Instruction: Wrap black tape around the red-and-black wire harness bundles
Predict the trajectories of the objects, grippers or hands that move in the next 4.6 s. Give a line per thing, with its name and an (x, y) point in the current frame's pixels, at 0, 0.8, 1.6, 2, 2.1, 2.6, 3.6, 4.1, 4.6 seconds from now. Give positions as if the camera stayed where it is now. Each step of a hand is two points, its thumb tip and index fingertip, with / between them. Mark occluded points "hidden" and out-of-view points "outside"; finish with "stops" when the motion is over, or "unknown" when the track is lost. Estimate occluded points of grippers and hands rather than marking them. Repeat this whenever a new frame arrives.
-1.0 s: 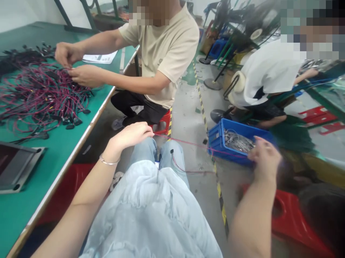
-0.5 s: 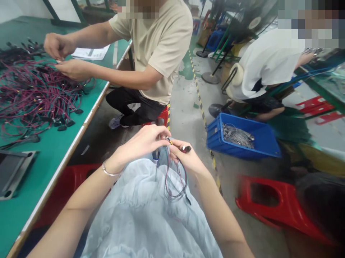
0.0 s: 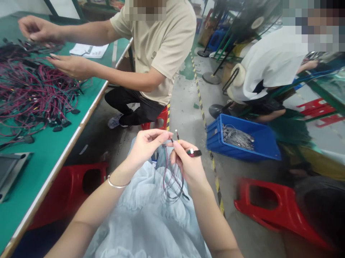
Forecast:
red-and-black wire harness: (174, 172) (172, 168) (176, 171) (174, 168) (174, 169) (168, 168) (163, 169) stops
left hand: (170, 135)/(172, 135) (170, 131)/(171, 135) (174, 140)/(177, 143) (173, 143)/(178, 145) (172, 144)/(179, 145) (166, 138)/(170, 141) (161, 132)/(163, 133) (158, 131)/(160, 133) (162, 132)/(161, 136)
right hand: (173, 143)/(167, 147) (175, 142)/(171, 143) (175, 149)/(173, 152) (176, 147)/(173, 151) (175, 147)/(171, 151) (169, 147)/(164, 151) (164, 144)/(157, 150) (161, 145)/(157, 146) (162, 142)/(158, 146)

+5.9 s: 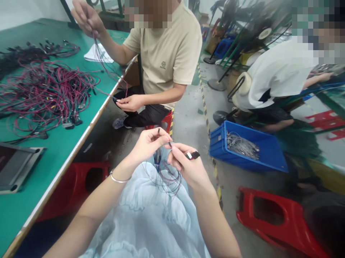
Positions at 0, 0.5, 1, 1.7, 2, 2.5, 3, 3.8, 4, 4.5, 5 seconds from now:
red-and-black wire harness: (170, 173) (169, 171) (172, 171) (174, 174) (176, 174) (175, 174) (168, 171) (159, 178) (153, 179) (156, 177) (174, 167)
left hand: (171, 137)/(170, 142) (171, 138)/(169, 143) (170, 146)/(171, 149) (166, 157)/(172, 156) (167, 159)/(173, 159) (168, 156)/(176, 155) (171, 143)/(168, 148) (160, 151)/(163, 156) (158, 147)/(158, 155) (157, 139)/(160, 146) (119, 116)/(123, 117)
right hand: (173, 148)/(165, 147) (170, 146)/(165, 149) (172, 152)/(168, 156) (173, 158)/(167, 162) (174, 161)/(171, 168) (174, 156)/(168, 162) (169, 152)/(161, 157) (160, 157)/(155, 168) (158, 159)/(152, 167) (162, 153)/(153, 158) (204, 134)/(197, 136)

